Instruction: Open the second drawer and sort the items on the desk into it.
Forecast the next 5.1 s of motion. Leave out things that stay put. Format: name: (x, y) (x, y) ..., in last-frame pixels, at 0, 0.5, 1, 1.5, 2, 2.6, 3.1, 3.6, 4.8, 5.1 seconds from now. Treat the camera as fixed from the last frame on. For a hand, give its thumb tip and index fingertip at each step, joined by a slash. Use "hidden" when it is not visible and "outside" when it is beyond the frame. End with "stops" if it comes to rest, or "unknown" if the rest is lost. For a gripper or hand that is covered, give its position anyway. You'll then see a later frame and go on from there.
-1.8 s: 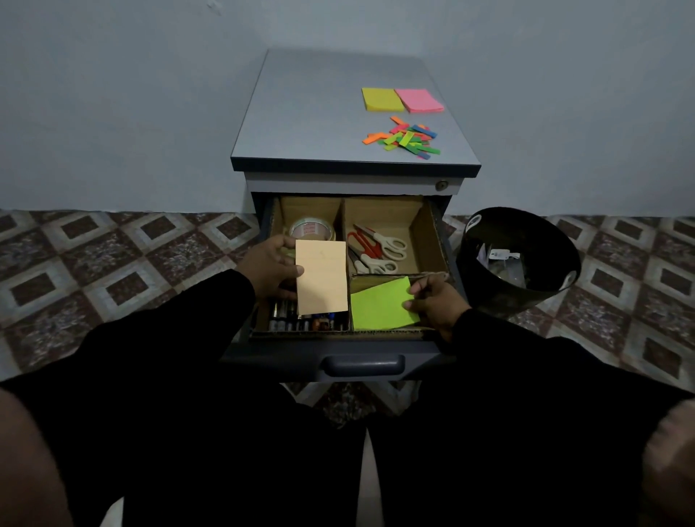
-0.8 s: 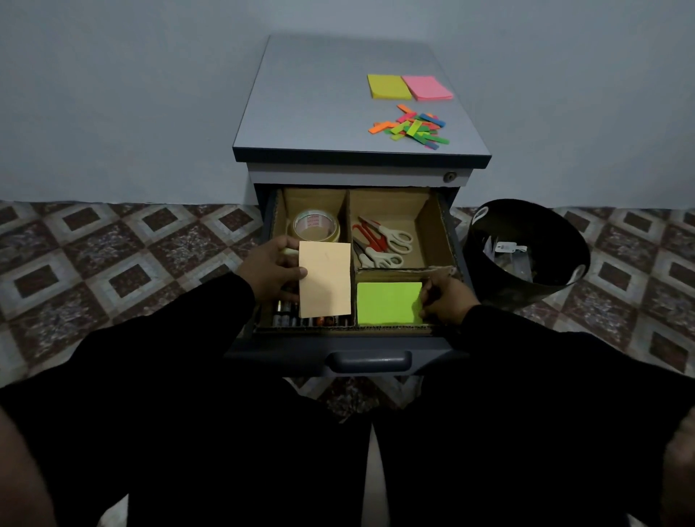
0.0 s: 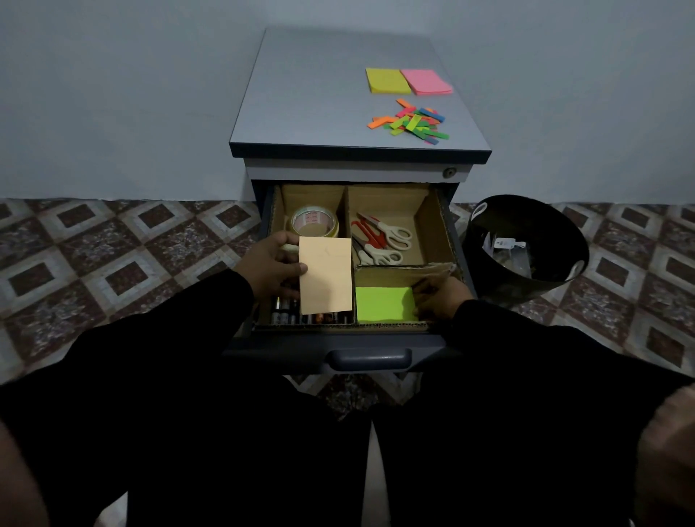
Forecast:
peach sticky note pad: (326, 275) (329, 273) (382, 256) (415, 254) (418, 272) (422, 297) (419, 301) stops
left hand: (307, 266)/(308, 247) (311, 263)/(311, 243) (361, 245)/(366, 227) (388, 246)/(387, 226) (391, 282)/(389, 247) (393, 314)/(401, 289) (382, 310)/(398, 297) (384, 306)/(396, 297) (389, 304)/(383, 295) (399, 299)/(394, 296)
right hand: (419, 316)/(413, 299) (412, 319)/(406, 300) (417, 237)/(416, 221) (450, 249)/(454, 239) (454, 285)/(459, 273) (466, 294)/(466, 282) (464, 293)/(461, 262) stops

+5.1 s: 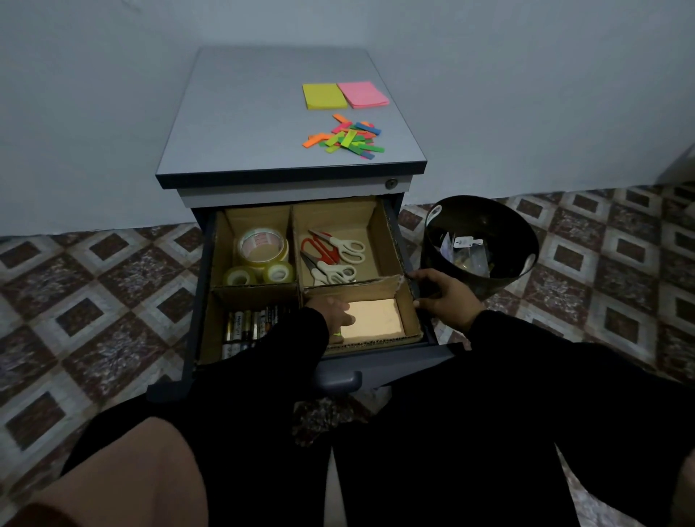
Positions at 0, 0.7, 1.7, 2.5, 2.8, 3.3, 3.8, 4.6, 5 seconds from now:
pink sticky note pad: (363, 95) (363, 95) (367, 89) (379, 61) (373, 84) (366, 208) (352, 300) (339, 320) (333, 323)
yellow sticky note pad: (325, 96) (325, 96) (322, 106) (297, 82) (296, 109) (287, 221) (272, 280) (258, 292) (258, 299)
left hand: (350, 316)/(347, 313) (333, 114)/(331, 114) (325, 112)/(308, 74) (281, 72)/(273, 57) (276, 101)/(268, 77) (267, 215)/(260, 186) (253, 278)/(243, 250) (237, 292)/(230, 268) (239, 300)/(230, 274)
right hand: (412, 302)/(407, 275) (398, 125)/(394, 115) (363, 105)/(392, 100) (408, 80)/(400, 54) (407, 105)/(397, 77) (394, 205)/(382, 177) (385, 283)/(368, 267) (376, 309)/(358, 295) (370, 316)/(358, 299)

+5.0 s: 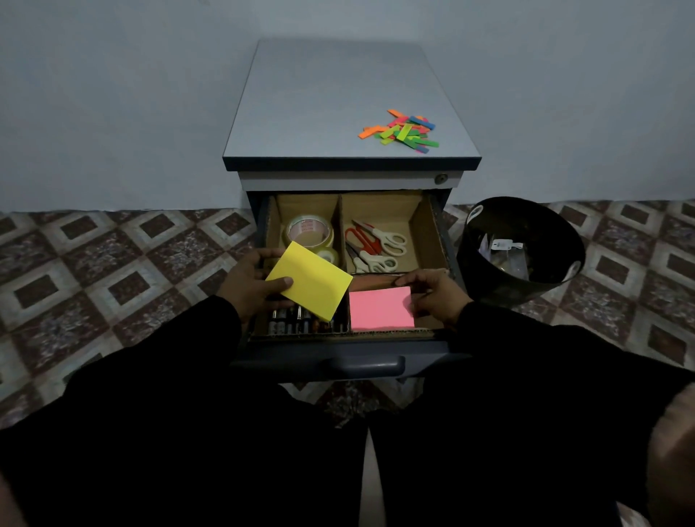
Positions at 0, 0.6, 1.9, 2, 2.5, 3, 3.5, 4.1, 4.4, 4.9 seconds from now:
pink sticky note pad: (381, 309) (382, 309) (366, 319) stops
yellow sticky note pad: (309, 280) (321, 281) (398, 292) (399, 293) (399, 298) (402, 306) (403, 311) stops
left hand: (292, 280)/(286, 254) (305, 281)/(297, 255) (374, 317)/(379, 285) (379, 316)/(380, 294) (386, 318)/(387, 302) (373, 310)/(371, 299) (384, 314)/(374, 298) (391, 327)/(382, 299) (386, 320)/(382, 302) (395, 307)/(389, 294)
right hand: (413, 307)/(401, 290) (417, 312)/(411, 297) (442, 299)/(442, 290) (445, 300)/(438, 292) (436, 303)/(429, 295) (436, 302)/(435, 301) (454, 298)/(442, 291) (458, 296)/(455, 272) stops

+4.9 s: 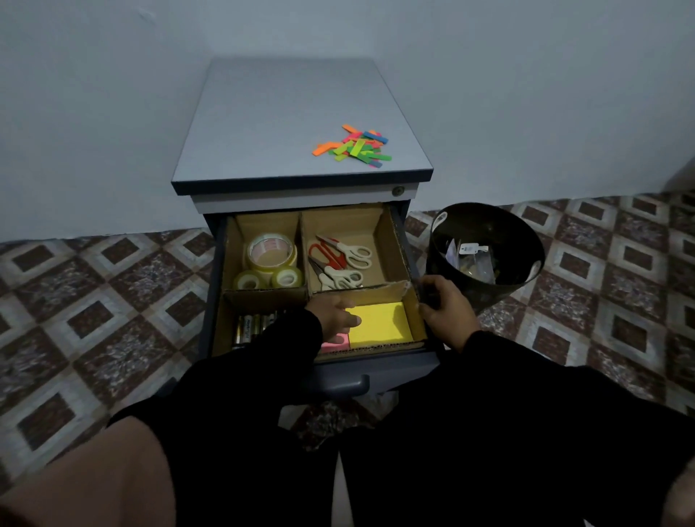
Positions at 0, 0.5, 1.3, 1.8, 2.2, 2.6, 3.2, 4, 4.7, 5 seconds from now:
pile of colorful page flags: (357, 147) (357, 147) (335, 142) (315, 138) (318, 133) (311, 130) stops
orange page flag: (321, 149) (321, 149) (317, 156) (294, 154) (295, 150) (290, 147) (295, 140) (287, 122) (296, 130) (278, 152)
neon yellow page flag: hidden hidden hidden hidden (320, 146) (321, 145) (307, 126) (315, 115) (309, 114) (335, 139)
left hand: (359, 322)/(354, 308) (326, 170)/(329, 175) (262, 125)/(265, 113) (285, 138)/(275, 137) (295, 150)/(283, 138) (286, 157)/(273, 140) (289, 145)/(287, 144) (286, 129)/(283, 127) (288, 130)/(288, 127) (267, 142)/(271, 142)
right hand: (420, 302)/(417, 281) (384, 201)/(384, 178) (318, 144)/(343, 123) (312, 107)/(320, 115) (331, 139)/(321, 134) (326, 144)/(325, 137) (310, 131)/(304, 126) (310, 129)/(312, 133) (315, 120)/(311, 125) (343, 140)/(341, 142)

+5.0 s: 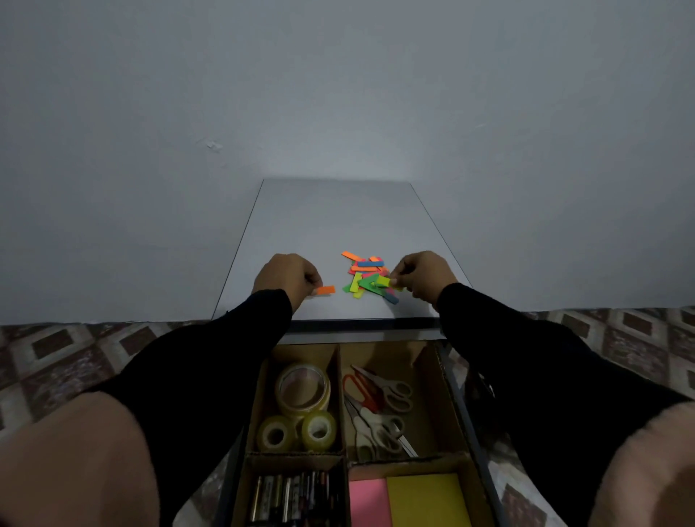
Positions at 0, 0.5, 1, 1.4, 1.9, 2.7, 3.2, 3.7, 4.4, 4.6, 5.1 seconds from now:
orange page flag: (324, 290) (323, 297) (324, 298) (325, 297) (325, 282) (345, 268) (340, 256) (339, 262) (321, 263) (324, 264) (342, 268)
neon yellow page flag: (384, 281) (366, 288) (367, 287) (367, 284) (366, 282) (363, 277) (362, 280) (376, 273) (362, 294) (363, 299) (350, 285)
green page flag: (369, 283) hidden hidden hidden hidden (356, 275) (343, 278) (343, 279) (327, 279) (328, 280) (345, 291)
left hand: (315, 282)/(317, 280) (315, 291)/(315, 286) (315, 289)/(316, 287) (317, 287)/(315, 283) (314, 288)/(313, 284) (341, 274)/(339, 274) (340, 262)/(339, 261) (335, 268)/(335, 265) (319, 268)/(319, 267) (320, 269)/(319, 268) (337, 276)/(338, 274)
right hand: (392, 281)/(391, 284) (379, 281)/(374, 281) (375, 284)/(377, 278) (375, 284)/(375, 275) (379, 276)/(377, 275) (370, 279)/(368, 273) (367, 285)/(365, 282) (383, 279)/(378, 271) (373, 279)/(368, 285) (373, 286)/(368, 288) (351, 287)/(347, 280)

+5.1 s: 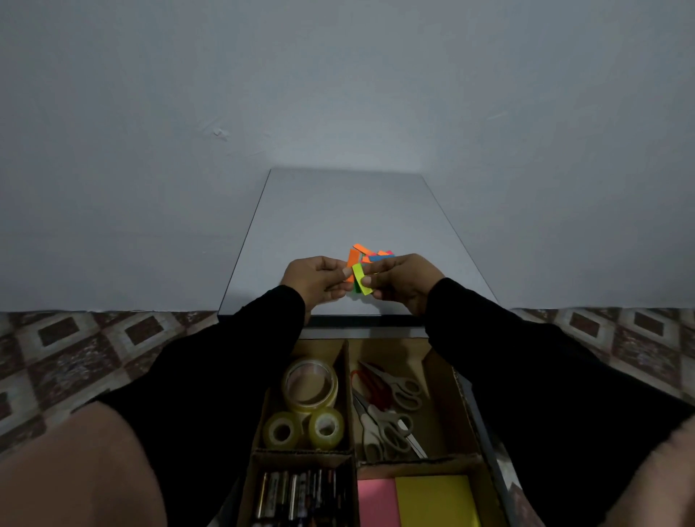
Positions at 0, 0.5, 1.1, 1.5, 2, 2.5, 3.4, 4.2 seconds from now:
orange page flag: (353, 262) (343, 273) (336, 292) (332, 301) (330, 408) (329, 479) (334, 493) (349, 471)
neon yellow page flag: (362, 279) (376, 276) (371, 293) (371, 311) (404, 470) (368, 508) (363, 503) (364, 526)
left hand: (348, 270)/(349, 268) (336, 277)/(336, 276) (327, 284)/(328, 278) (319, 298)/(319, 292) (311, 418)/(313, 408) (312, 491)/(316, 478) (320, 506)/(324, 490) (344, 488)/(343, 470)
right hand: (362, 282)/(358, 274) (384, 281)/(383, 281) (380, 281)/(374, 279) (384, 303)/(380, 308) (411, 469)/(414, 470) (374, 508)/(376, 513) (376, 499)/(370, 499) (361, 482)/(366, 483)

